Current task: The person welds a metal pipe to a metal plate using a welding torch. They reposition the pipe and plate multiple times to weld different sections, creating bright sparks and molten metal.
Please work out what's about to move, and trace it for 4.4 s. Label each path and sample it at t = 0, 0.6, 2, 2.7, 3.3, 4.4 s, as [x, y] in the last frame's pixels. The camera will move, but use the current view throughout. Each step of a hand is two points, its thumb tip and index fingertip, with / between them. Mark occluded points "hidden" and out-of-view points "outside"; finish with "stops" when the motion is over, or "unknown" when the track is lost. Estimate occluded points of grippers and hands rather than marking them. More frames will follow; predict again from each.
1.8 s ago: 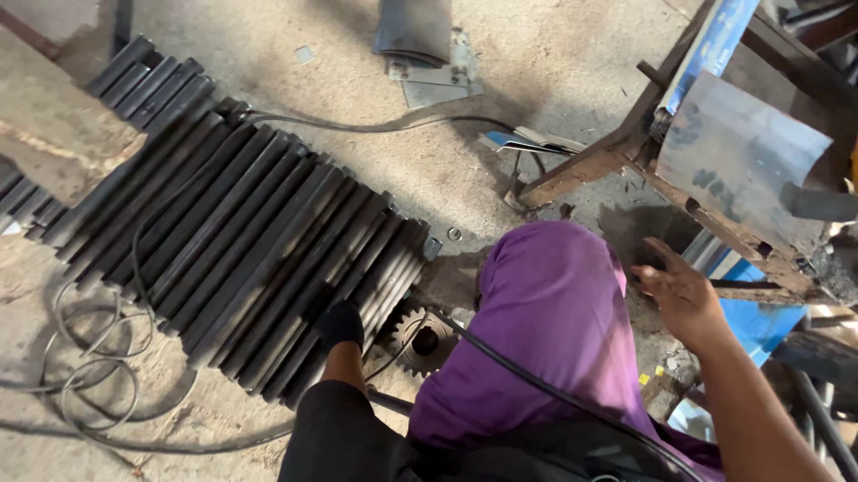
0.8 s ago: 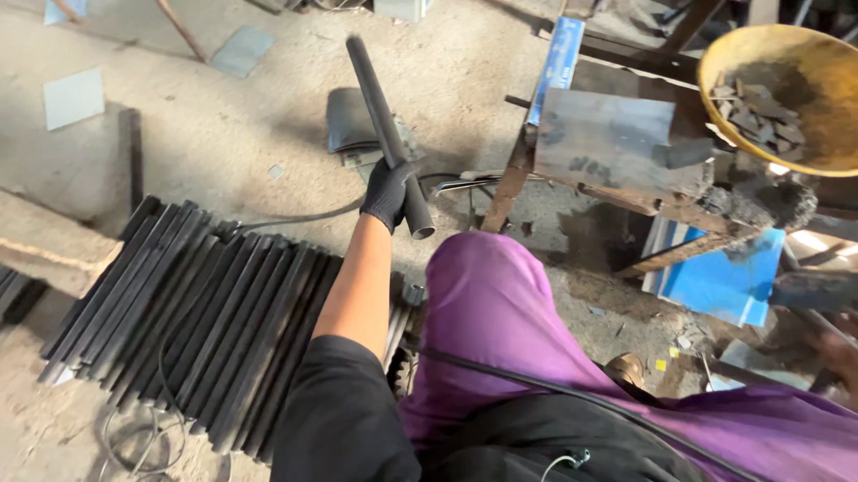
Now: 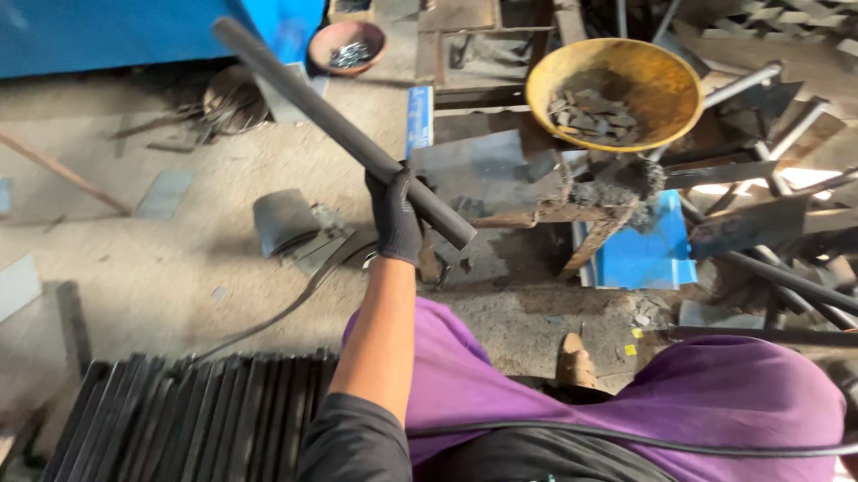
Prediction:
dark steel pipe: [346, 135] [341, 145] [385, 141] stops
welding electrode holder with rod and cable: hidden [823, 173] [703, 175] [695, 179] [689, 186] [694, 187]
left hand: [407, 172]/[382, 156] [455, 161]/[409, 146] [490, 174]/[446, 151] stops
right hand: [790, 279]/[818, 238] [771, 193]/[830, 149] [667, 202]/[702, 159] [659, 206]/[697, 161] [651, 214]/[686, 166] [663, 211]/[686, 187]

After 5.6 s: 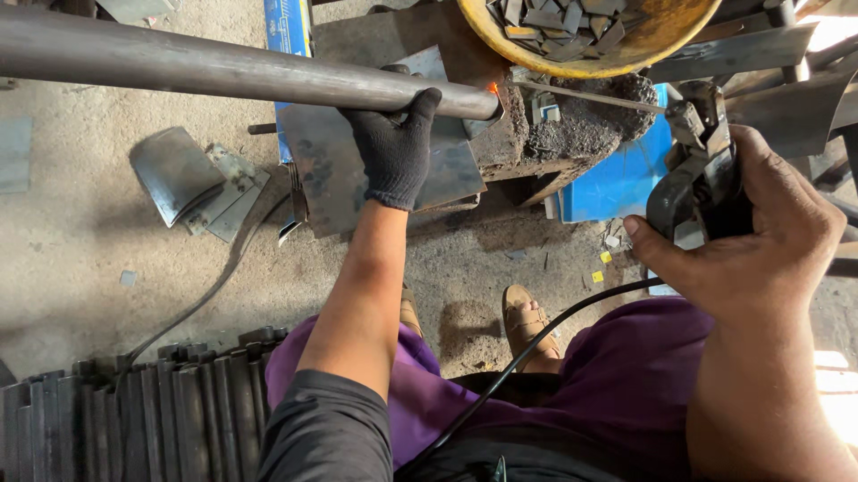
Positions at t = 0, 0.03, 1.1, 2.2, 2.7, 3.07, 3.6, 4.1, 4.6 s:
welding electrode holder with rod and cable: [700, 167] [700, 167] [693, 169] [689, 170] [692, 168] [692, 168] [703, 172] [723, 167] [701, 165]
right hand: [636, 214]/[720, 140] [636, 215]/[719, 141] [628, 217]/[710, 140] [632, 222]/[704, 139] [630, 219]/[712, 144] [633, 220]/[702, 154] [642, 213]/[707, 224] [639, 220]/[701, 160] [634, 217]/[706, 156]

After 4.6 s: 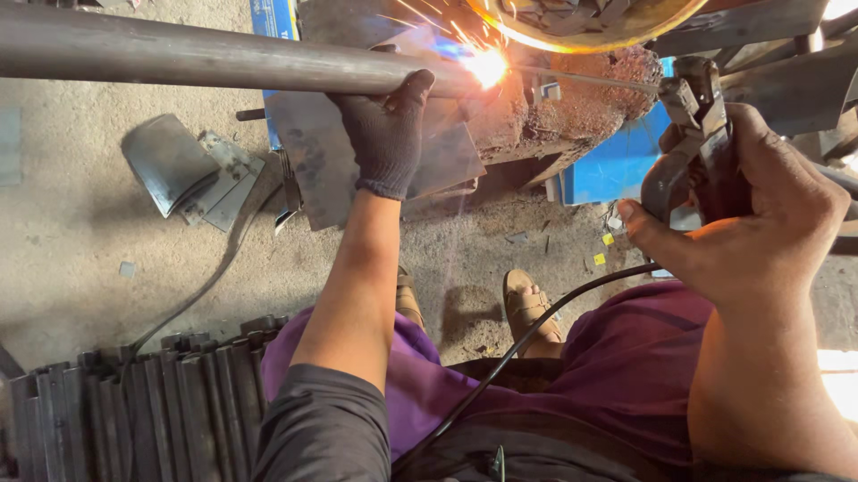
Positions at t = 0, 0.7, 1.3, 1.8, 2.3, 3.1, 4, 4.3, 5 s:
dark steel pipe: [247, 63] [258, 56] [286, 47] [306, 40] [312, 39] [320, 45] [314, 46] [296, 53] [445, 33]
curved steel plate: [378, 135] [378, 135] [378, 135] [378, 135] [378, 135] [378, 135] [378, 135] [378, 135] [314, 62]
welding electrode holder with rod and cable: [694, 147] [745, 176] [575, 258] [560, 254] [568, 254] [572, 257] [595, 250] [738, 217] [662, 219]
left hand: [424, 80]/[361, 58] [371, 64]/[325, 50] [377, 55]/[330, 41] [386, 50]/[331, 31] [388, 50]/[328, 29] [388, 54]/[336, 34] [377, 52]/[327, 29] [355, 34]/[326, 38] [464, 75]/[448, 33]
right hand: [633, 201]/[699, 139] [671, 209]/[747, 163] [556, 281]/[578, 230] [541, 274]/[556, 228] [544, 271]/[564, 227] [549, 272]/[569, 227] [565, 262]/[598, 220] [762, 211]/[733, 184] [634, 233]/[666, 193]

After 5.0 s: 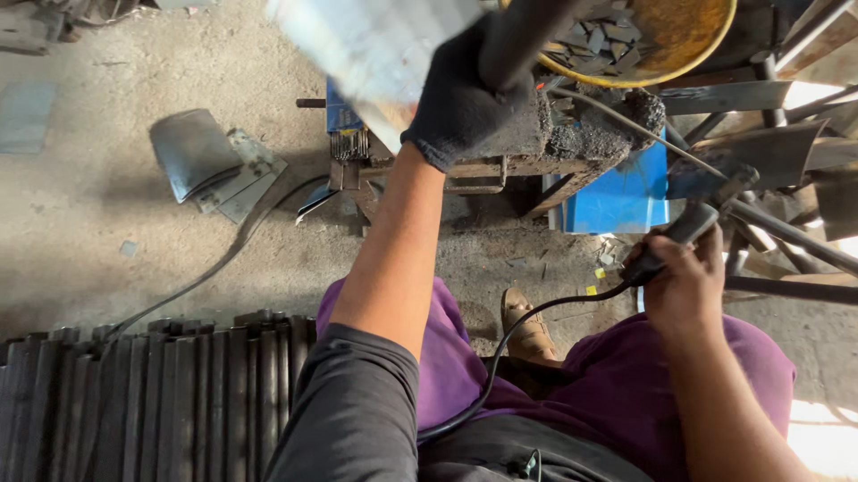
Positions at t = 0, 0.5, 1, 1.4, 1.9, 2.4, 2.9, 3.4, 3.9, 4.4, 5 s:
dark steel pipe: [516, 33] [402, 28] [337, 29] [311, 32] [314, 38] [316, 40] [314, 41] [316, 40] [315, 41] [318, 39] [284, 38]
curved steel plate: [382, 47] [547, 61] [509, 61] [487, 54] [489, 60] [488, 65] [485, 67] [487, 66] [488, 66] [490, 66] [507, 51]
welding electrode holder with rod and cable: [686, 230] [624, 235] [601, 239] [597, 233] [595, 234] [594, 232] [587, 239] [584, 239] [584, 239] [578, 239] [799, 252]
left hand: [527, 75]/[519, 34] [476, 59]/[455, 50] [432, 58]/[410, 43] [402, 43]/[387, 37] [402, 44]/[378, 39] [397, 45]/[377, 41] [399, 46]/[377, 41] [396, 47]/[376, 38] [400, 47]/[373, 34] [401, 45]/[378, 31] [419, 70]/[391, 57]
right hand: [661, 241]/[688, 208] [578, 270]/[646, 205] [559, 269]/[626, 210] [555, 266]/[621, 205] [553, 265]/[616, 204] [554, 267]/[617, 208] [549, 269]/[610, 208] [549, 268]/[609, 210] [548, 270]/[608, 210] [544, 271]/[599, 212] [825, 263]/[798, 252]

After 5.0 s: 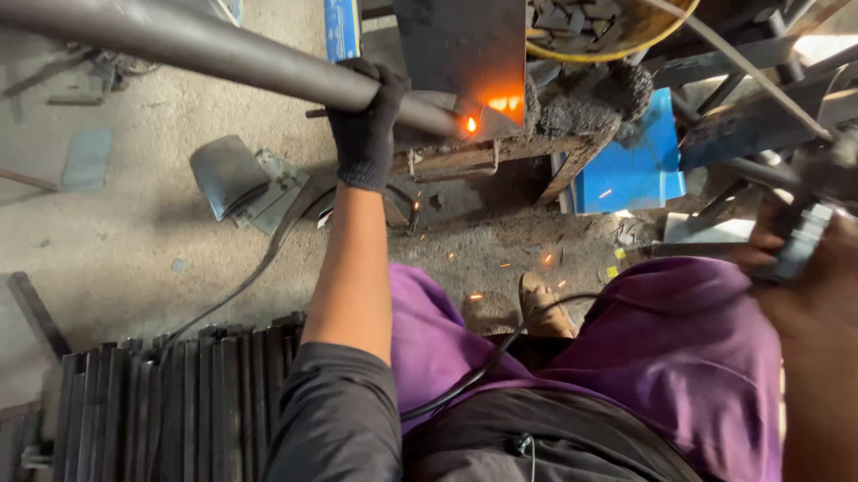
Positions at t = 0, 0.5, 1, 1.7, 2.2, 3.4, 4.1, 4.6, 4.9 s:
dark steel pipe: [275, 67] [301, 97] [467, 86] [497, 256] [486, 256] [490, 248] [499, 230] [508, 227] [503, 225]
curved steel plate: [463, 54] [568, 62] [589, 242] [482, 230] [484, 226] [487, 236] [490, 224] [488, 221] [495, 223]
welding electrode holder with rod and cable: [808, 221] [790, 345] hidden hidden hidden hidden hidden hidden hidden
left hand: [396, 80]/[371, 72] [368, 70]/[348, 70] [525, 134]/[509, 113] [504, 263]/[510, 269] [486, 267]/[500, 257] [518, 303]/[484, 289] [537, 277]/[507, 269] [540, 243]/[507, 241] [536, 266]/[502, 252]
right hand: [838, 230]/[807, 221] [802, 335]/[751, 326] [821, 315]/[823, 321] [605, 255]/[611, 219] [589, 245]/[591, 205] [601, 230]/[608, 206] [614, 220]/[619, 194] [629, 218]/[634, 197] [631, 215]/[639, 193]

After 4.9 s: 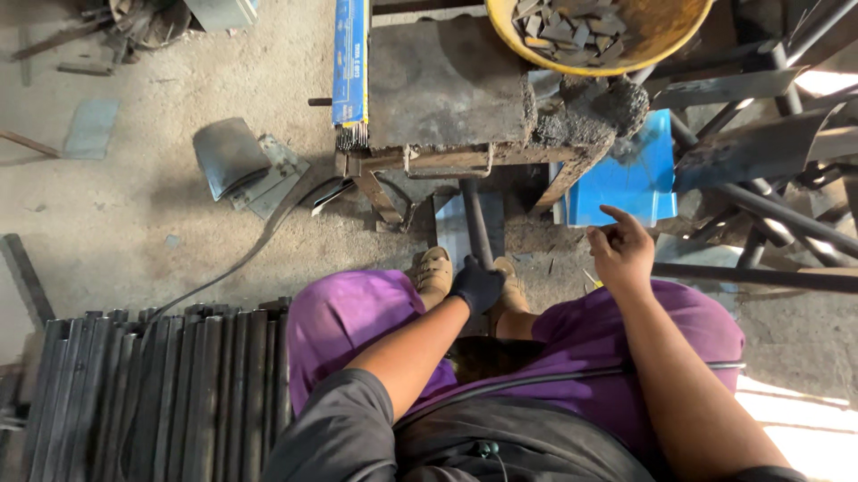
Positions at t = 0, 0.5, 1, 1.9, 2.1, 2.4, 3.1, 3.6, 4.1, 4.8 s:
left hand: [503, 272]/[473, 257] [508, 272]/[480, 263] [475, 229]/[435, 227] [485, 348]/[512, 311] [487, 351]/[512, 310] [488, 353]/[514, 310] [466, 234]/[435, 204] [503, 263]/[477, 258] [502, 269]/[475, 258] [463, 262]/[453, 228]
right hand: [591, 229]/[601, 209] [585, 232]/[595, 213] [584, 231]/[594, 213] [588, 235]/[598, 216] [587, 235]/[598, 215] [587, 234]/[598, 214] [592, 232]/[604, 213] [593, 232]/[606, 211] [593, 238]/[605, 216] [627, 219]/[641, 198]

